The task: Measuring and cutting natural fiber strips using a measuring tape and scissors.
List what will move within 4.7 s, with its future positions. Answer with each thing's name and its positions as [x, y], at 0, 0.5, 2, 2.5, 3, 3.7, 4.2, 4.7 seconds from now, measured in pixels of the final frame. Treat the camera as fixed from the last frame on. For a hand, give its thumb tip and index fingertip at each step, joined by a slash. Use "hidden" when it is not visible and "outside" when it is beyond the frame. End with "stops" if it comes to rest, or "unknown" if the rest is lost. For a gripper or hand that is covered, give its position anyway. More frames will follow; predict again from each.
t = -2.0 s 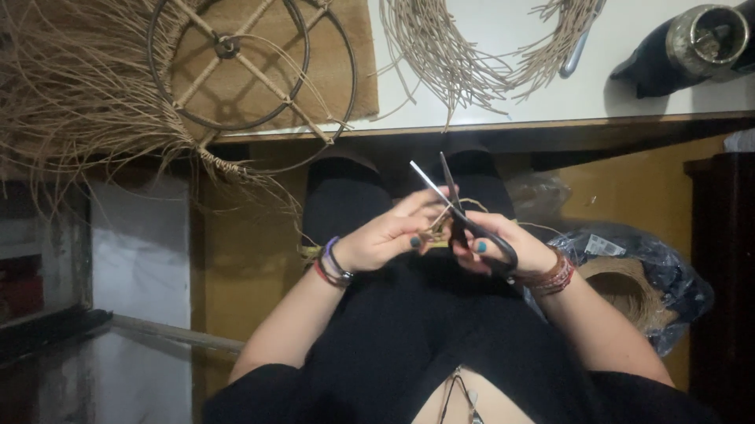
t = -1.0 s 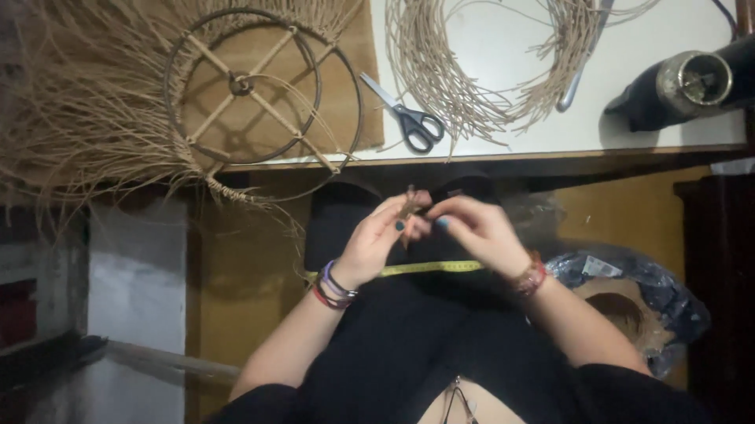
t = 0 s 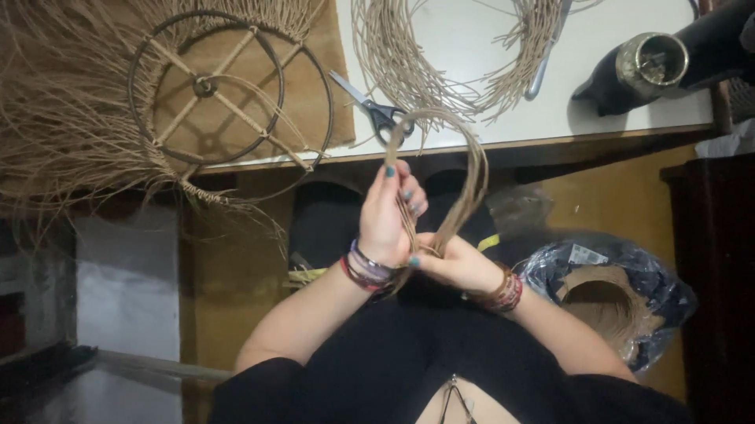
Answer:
yellow measuring tape: [486, 243] [486, 243] [406, 261] [425, 282] [410, 290] [423, 274] [412, 235] [417, 246]
thick bundle of cut fiber strips: [454, 127] [510, 28] hidden hidden hidden hidden hidden hidden
thin tan fiber strands: hidden hidden [452, 220] [454, 222] [447, 227] [417, 240] [442, 230] [410, 245]
left hand: [391, 170]/[406, 173] [410, 180]/[425, 176] [351, 278]/[349, 268] [410, 301]/[420, 293] [396, 306]/[403, 301] [415, 285]/[417, 276] [384, 235]/[394, 232] [411, 251]/[418, 239]
right hand: [409, 260]/[403, 256] [481, 142]/[460, 142] [468, 222]/[458, 229] [475, 234]/[467, 235] [464, 241]/[459, 239] [443, 248]/[431, 254] [458, 229]/[453, 234] [421, 255]/[422, 256]

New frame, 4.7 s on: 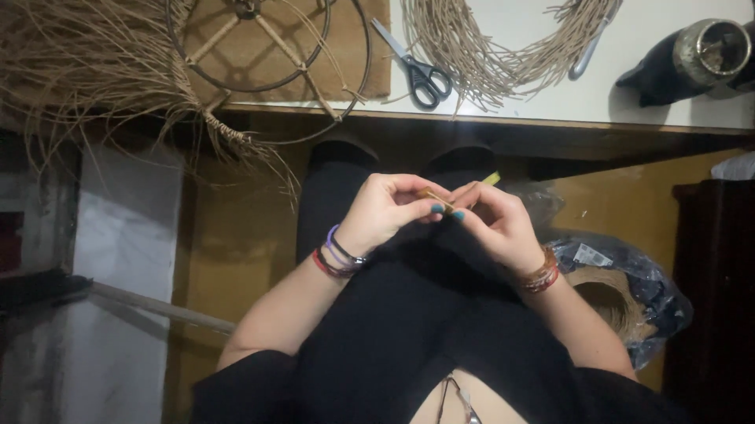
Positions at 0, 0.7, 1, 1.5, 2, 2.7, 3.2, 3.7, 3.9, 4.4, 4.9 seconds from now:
yellow measuring tape: [446, 204] [403, 180] [368, 206] [416, 224] [392, 210] [442, 239] [436, 236] [435, 234] [434, 235] [455, 229] [376, 216]
thin tan fiber strands: [441, 200] [406, 176] [376, 204] [419, 217] [396, 207] [449, 230] [443, 228] [442, 226] [441, 226] [465, 224] [483, 219]
left hand: [442, 206]/[450, 194] [327, 139]/[336, 135] [273, 173]/[274, 174] [405, 215]/[405, 216] [306, 201]/[306, 204] [397, 225]/[395, 228] [358, 211]/[355, 221] [353, 211]/[352, 219] [355, 212]/[353, 220] [392, 220]/[393, 228] [478, 224]/[470, 224]
right hand: [450, 212]/[450, 214] [484, 212]/[474, 206] [457, 215]/[451, 216] [438, 219]/[431, 221] [489, 224]/[481, 228] [514, 241]/[507, 236] [532, 247]/[526, 243] [536, 249]/[528, 243] [535, 244]/[528, 240] [552, 246]/[546, 240] [484, 225]/[487, 220]

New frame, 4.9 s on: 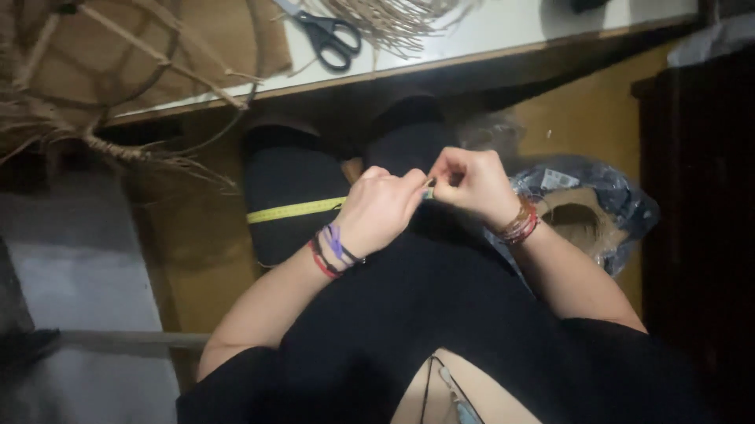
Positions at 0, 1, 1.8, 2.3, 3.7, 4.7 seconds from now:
black-handled scissors: [319, 29] [320, 34] [376, 195] [373, 203] [299, 44] [299, 44]
yellow measuring tape: [319, 206] [360, 207] stops
thin tan fiber strands: [429, 184] [315, 132] [365, 168] [373, 176] [325, 138] [370, 152]
left hand: [424, 192]/[418, 193] [289, 150]/[304, 163] [344, 181]/[357, 180] [352, 191]/[361, 192] [313, 148]/[328, 150] [362, 155]/[369, 149]
right hand: [433, 189]/[434, 183] [341, 57]/[349, 35] [376, 235]/[374, 199] [371, 232]/[372, 202] [366, 153]/[352, 159] [376, 176]/[364, 177]

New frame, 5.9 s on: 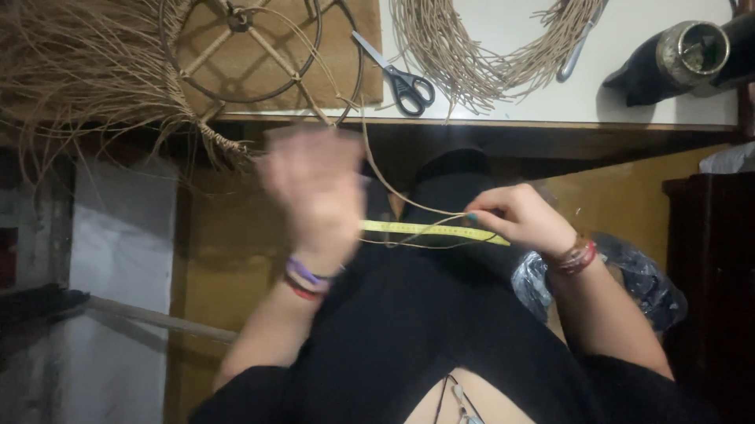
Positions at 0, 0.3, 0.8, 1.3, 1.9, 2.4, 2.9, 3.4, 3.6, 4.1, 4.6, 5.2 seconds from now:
black-handled scissors: [399, 80] [399, 80] [399, 80] [399, 80] [399, 80] [399, 79] [464, 143] [456, 208] [453, 205] [436, 141] [405, 84] [405, 84]
thin tan fiber strands: [413, 205] [449, 225] [412, 209] [436, 214] [431, 204] [391, 164] [382, 156] [432, 193] [433, 194] [401, 185] [388, 167] [435, 163]
left hand: [332, 172]/[319, 145] [439, 223]/[430, 228] [331, 213]/[329, 207] [401, 214]/[398, 220] [419, 207]/[418, 195] [370, 176]/[375, 188] [361, 170]/[364, 184] [416, 201]/[419, 209] [418, 206]/[421, 215] [395, 196]/[401, 214] [377, 179]/[389, 197] [432, 165]/[451, 163]
right hand: [471, 215]/[466, 219] [465, 222]/[464, 228] [493, 213]/[495, 219] [474, 215]/[473, 218] [443, 202]/[444, 204] [417, 106]/[415, 85] [459, 177]/[455, 144] [447, 252]/[444, 227] [445, 243]/[443, 224] [432, 176]/[435, 146] [426, 149]/[408, 169] [439, 186]/[430, 184]

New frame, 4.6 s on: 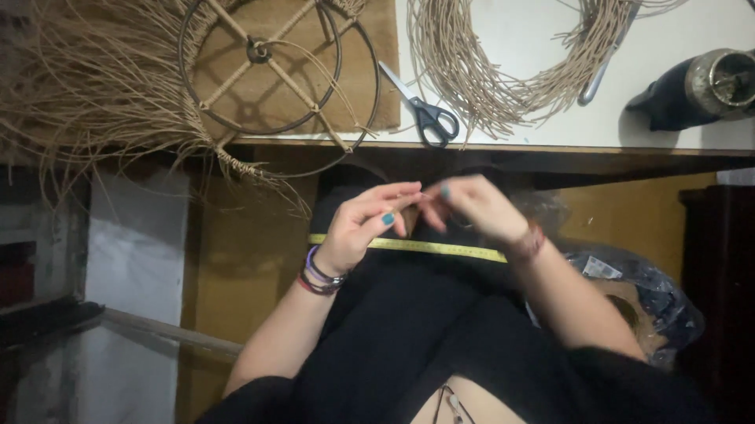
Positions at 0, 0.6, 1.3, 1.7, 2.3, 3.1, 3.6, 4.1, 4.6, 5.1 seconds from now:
black-handled scissors: [423, 111] [423, 111] [423, 111] [423, 111] [423, 111] [423, 111] [423, 111] [422, 112] [465, 245] [459, 248]
thin tan fiber strands: [407, 203] [454, 198] [406, 217] [460, 250] [416, 230] [435, 227] [416, 193] [401, 192] [416, 204] [445, 240]
left hand: [396, 216]/[408, 232] [452, 203]/[472, 201] [286, 154]/[290, 153] [457, 260]/[458, 221] [310, 229]/[309, 237] [386, 236]/[390, 236] [401, 209]/[407, 211] [384, 203]/[391, 221] [404, 209]/[408, 227] [438, 244]/[442, 259]
right hand: [444, 181]/[425, 198] [457, 218]/[448, 216] [510, 234]/[502, 234] [459, 249]/[461, 253] [530, 238]/[528, 236] [482, 225]/[484, 227] [432, 172]/[441, 167] [436, 135]/[448, 113] [474, 279]/[460, 258] [455, 283]/[448, 263]

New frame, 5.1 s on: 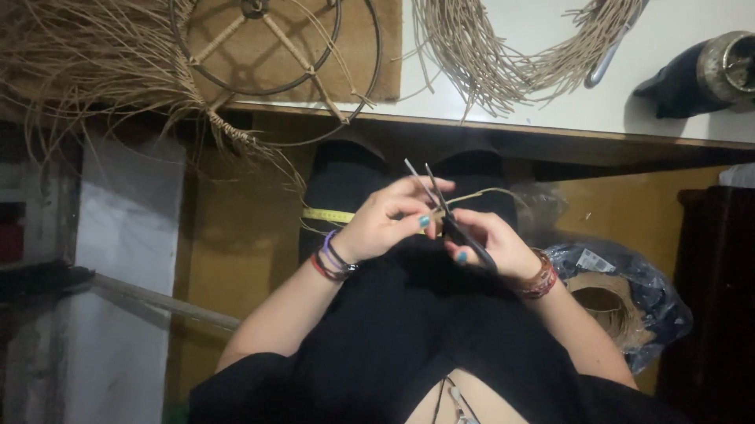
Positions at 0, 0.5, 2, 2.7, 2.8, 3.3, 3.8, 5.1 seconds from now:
black-handled scissors: [451, 221] [433, 98] [416, 74] [416, 74] [416, 74] [416, 74] [416, 74] [471, 216]
thin tan fiber strands: [436, 213] [406, 197] [413, 178] [451, 216] [450, 220] [411, 199] [437, 195] [446, 202]
left hand: [429, 217]/[433, 233] [404, 202]/[412, 217] [346, 113]/[354, 119] [449, 236]/[448, 192] [435, 225]/[436, 217] [299, 198]/[298, 200] [437, 219]/[439, 195] [425, 212]/[432, 215]
right hand: [445, 258]/[439, 239] [437, 132]/[446, 97] [451, 197]/[449, 214] [458, 217]/[450, 211] [461, 216]/[454, 214] [530, 212]/[536, 219] [443, 206]/[446, 205] [464, 255]/[455, 225]

